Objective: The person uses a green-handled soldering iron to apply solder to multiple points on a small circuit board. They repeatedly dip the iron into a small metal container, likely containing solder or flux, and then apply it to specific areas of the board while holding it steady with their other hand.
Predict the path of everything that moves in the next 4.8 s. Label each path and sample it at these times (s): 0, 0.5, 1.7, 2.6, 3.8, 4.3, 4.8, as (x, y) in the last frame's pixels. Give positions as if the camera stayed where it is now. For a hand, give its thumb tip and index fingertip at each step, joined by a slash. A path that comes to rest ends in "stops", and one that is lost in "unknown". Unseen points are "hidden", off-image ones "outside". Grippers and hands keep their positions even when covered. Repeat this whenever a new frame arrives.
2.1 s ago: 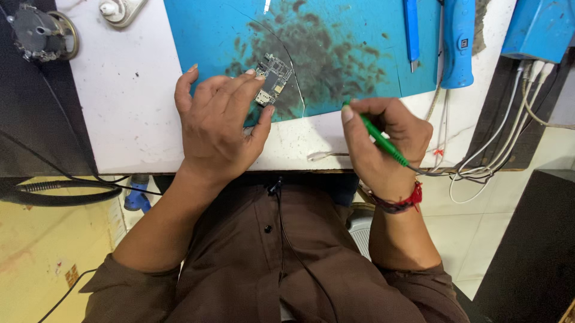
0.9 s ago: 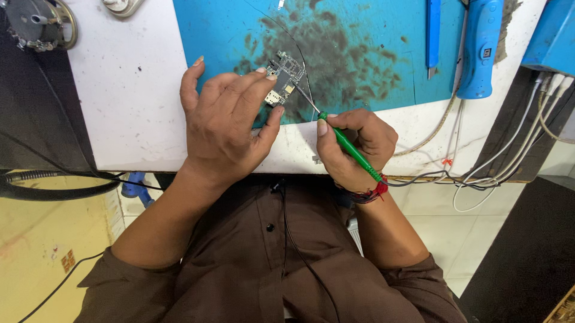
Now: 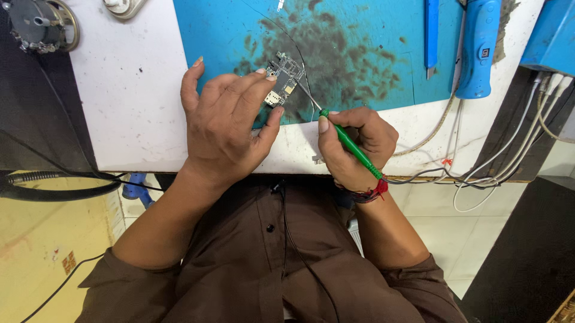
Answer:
green-handled soldering iron: (341, 135) (340, 135) (340, 136) (342, 134) (343, 135) (344, 135) (367, 126)
right hand: (326, 118)/(335, 119) (324, 120)/(332, 121) (325, 119)/(334, 120) (326, 118)/(335, 118) (327, 118)/(337, 119) (329, 117)/(340, 119) (350, 106)/(360, 106)

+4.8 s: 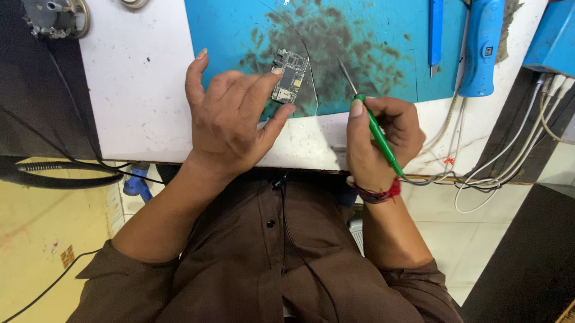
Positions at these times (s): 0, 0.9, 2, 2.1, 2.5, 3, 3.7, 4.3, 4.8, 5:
green-handled soldering iron: (372, 123) (343, 135) (337, 133) (338, 133) (338, 132) (338, 134) (340, 134) (340, 133) (360, 130) (361, 133)
small circuit board: (288, 76) (289, 88) (289, 88) (289, 87) (289, 88) (289, 88) (289, 89) (290, 88) (282, 83) (280, 84)
left hand: (285, 109)/(274, 76) (296, 118)/(277, 86) (297, 116)/(278, 91) (296, 118)/(278, 92) (296, 118)/(277, 92) (297, 118)/(278, 93) (297, 119)/(278, 93) (296, 118)/(277, 92) (263, 100)/(265, 63) (291, 115)/(259, 69)
right hand: (355, 102)/(365, 102) (329, 118)/(341, 116) (322, 118)/(334, 117) (323, 117)/(335, 116) (324, 117)/(336, 115) (323, 118)/(334, 117) (325, 118)/(336, 118) (325, 118)/(335, 118) (346, 110)/(359, 107) (346, 112)/(357, 111)

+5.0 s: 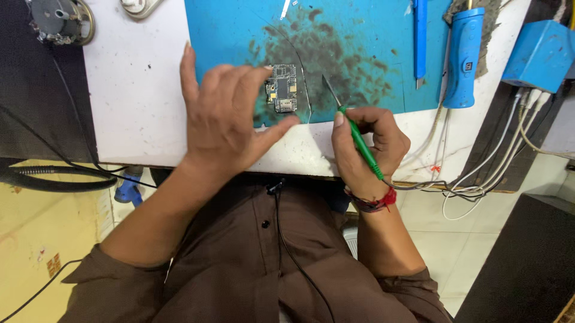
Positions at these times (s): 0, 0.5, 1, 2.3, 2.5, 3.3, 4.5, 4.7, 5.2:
green-handled soldering iron: (356, 135) (359, 140) (340, 138) stops
small circuit board: (282, 88) (275, 80) stops
left hand: (292, 117)/(264, 73) (264, 106)/(272, 89) (271, 104)/(279, 92) stops
right hand: (342, 115)/(353, 114) (342, 120)/(353, 117) (326, 124)/(334, 120) stops

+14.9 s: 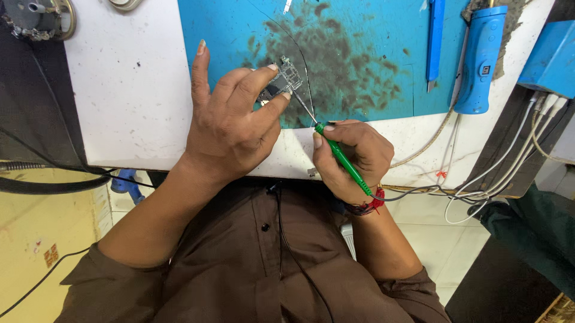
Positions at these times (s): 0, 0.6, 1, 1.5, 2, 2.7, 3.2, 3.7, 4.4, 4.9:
green-handled soldering iron: (335, 149) (335, 149) (336, 150) (337, 149) (336, 150) (356, 142) (399, 153) (399, 158) (409, 153) (395, 115)
left hand: (271, 109)/(279, 101) (271, 110)/(280, 100) (272, 110)/(279, 100) (271, 110)/(279, 100) (272, 111)/(279, 99) (277, 107)/(276, 79) (281, 132)/(263, 74) unknown
right hand: (320, 134)/(331, 133) (321, 133)/(332, 133) (321, 135)/(332, 134) (322, 134)/(334, 133) (320, 133)/(332, 131) (341, 124)/(356, 118) (376, 129)/(386, 129) (386, 138)/(397, 132) (398, 132)/(410, 130) (381, 90)/(391, 88)

